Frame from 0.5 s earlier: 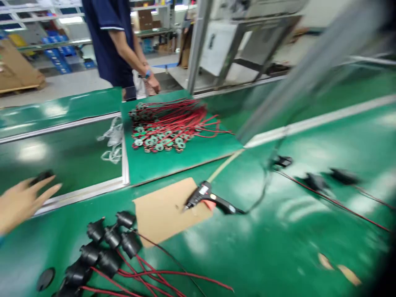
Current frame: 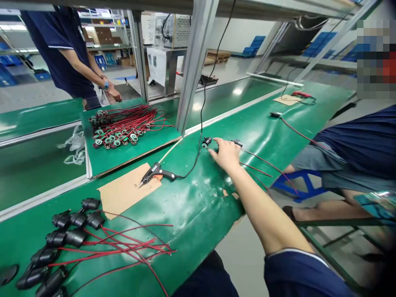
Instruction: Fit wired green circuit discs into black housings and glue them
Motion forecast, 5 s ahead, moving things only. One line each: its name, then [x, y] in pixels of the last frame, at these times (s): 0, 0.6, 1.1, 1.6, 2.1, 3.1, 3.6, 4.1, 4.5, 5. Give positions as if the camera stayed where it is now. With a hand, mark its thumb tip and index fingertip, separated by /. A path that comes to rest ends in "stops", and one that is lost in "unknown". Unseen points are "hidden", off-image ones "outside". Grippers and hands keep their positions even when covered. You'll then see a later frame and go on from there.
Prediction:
black housing with wired green disc: [207, 143] [188, 155] [128, 222] [124, 234] [115, 239] [125, 228] [126, 230] [125, 228] [134, 221] [135, 220]
black hot glue gun: [155, 172] [155, 172] [155, 172] [155, 172] [156, 172] [159, 180] [155, 186] [145, 171] stops
right hand: [209, 149]/[212, 140] [184, 169]/[184, 153] [138, 229]/[133, 213] [141, 209]/[145, 210] [158, 176]/[163, 171] [156, 186]/[155, 179] [156, 185]/[155, 176] [145, 202]/[143, 195] [143, 209]/[140, 210] [147, 218]/[136, 216]

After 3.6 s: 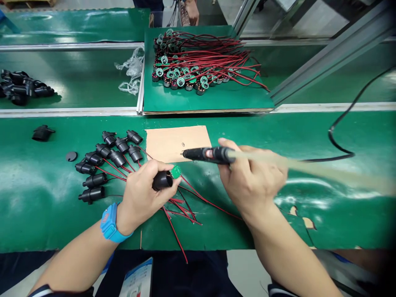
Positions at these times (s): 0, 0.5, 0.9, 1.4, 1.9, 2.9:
black housing with wired green disc: [163, 180] [163, 178] [174, 177] [176, 177] [172, 180] [142, 150]
black hot glue gun: [217, 155] [205, 131] stops
left hand: [176, 177]/[169, 170] [177, 177]/[173, 166] [185, 183]/[187, 167] [184, 181]/[186, 180] [176, 179]/[182, 182] [148, 156]/[150, 147]
right hand: [218, 155]/[223, 144] [196, 166]/[193, 157] [195, 173]/[192, 173] [199, 187]/[187, 177] [191, 186]/[190, 181] [187, 184]/[174, 170]

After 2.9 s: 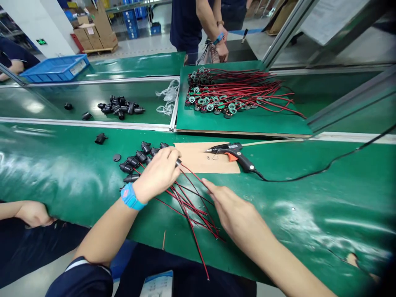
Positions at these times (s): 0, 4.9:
heap of empty black housings: [120, 107] [100, 130]
left hand: [180, 165]/[182, 158] [122, 153]/[126, 123]
right hand: [215, 197]/[203, 181] [186, 208]/[173, 197]

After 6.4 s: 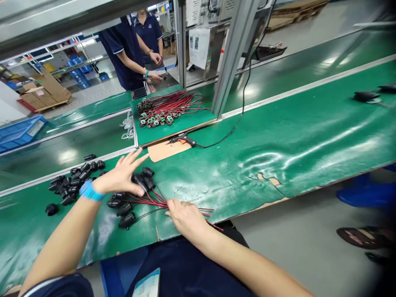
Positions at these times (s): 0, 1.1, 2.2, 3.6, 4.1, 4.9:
bunch of wired black housings: [132, 195] [248, 152] [303, 117] stops
black plastic housing: hidden hidden hidden [130, 143] [136, 161] [147, 169]
wired green circuit disc with coil: hidden hidden hidden hidden [170, 120] [173, 133]
left hand: [146, 196]/[147, 157] [265, 173]/[278, 159] [252, 187]/[277, 179] [131, 139]/[129, 138] [131, 158]/[134, 159] [152, 171]/[151, 163]
right hand: [170, 209]/[172, 208] [323, 163]/[326, 165] [348, 139]/[359, 133] [193, 141]/[188, 141] [171, 123]/[170, 120] [168, 126]/[164, 125]

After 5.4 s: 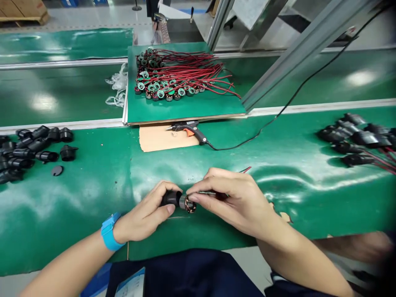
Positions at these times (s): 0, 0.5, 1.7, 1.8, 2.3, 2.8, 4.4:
black plastic housing: [171, 199] [171, 198] [167, 195] [166, 193] [166, 186] [168, 186] [320, 127]
wired green circuit disc with coil: [189, 202] [181, 195] [175, 191] [174, 189] [173, 183] [179, 184] hidden
left hand: [175, 206]/[181, 196] [179, 212]/[181, 194] [176, 205]/[178, 187] [175, 201]/[175, 184] [174, 193]/[173, 181] [170, 195]/[177, 181] [106, 157]/[113, 146]
right hand: [191, 195]/[185, 192] [182, 193]/[177, 190] [188, 190]/[176, 182] [188, 190]/[176, 181] [182, 190]/[170, 180] [172, 194]/[169, 177] [279, 122]/[279, 117]

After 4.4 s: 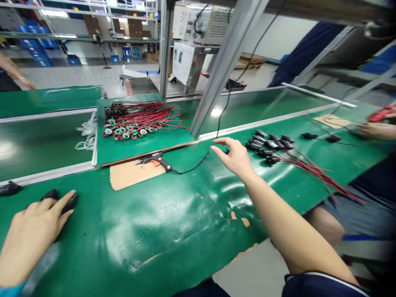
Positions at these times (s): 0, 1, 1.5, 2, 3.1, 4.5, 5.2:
black plastic housing: [68, 202] [96, 211] [116, 220] [139, 238] [126, 247] [128, 230] [128, 229]
wired green circuit disc with coil: hidden [140, 145] [145, 227] [146, 233] [136, 224] [136, 216] [138, 215]
left hand: [71, 206]/[80, 192] [98, 207]/[105, 200] [125, 227]/[122, 211] [145, 249]/[150, 224] [139, 258]/[145, 238] [137, 238]/[137, 219] [132, 231]/[138, 217]
right hand: [211, 147]/[212, 143] [139, 145]/[138, 145] [156, 223]/[146, 220] [149, 228]/[147, 228] [130, 248]/[130, 231] [140, 223]/[128, 215] [132, 231]/[131, 214]

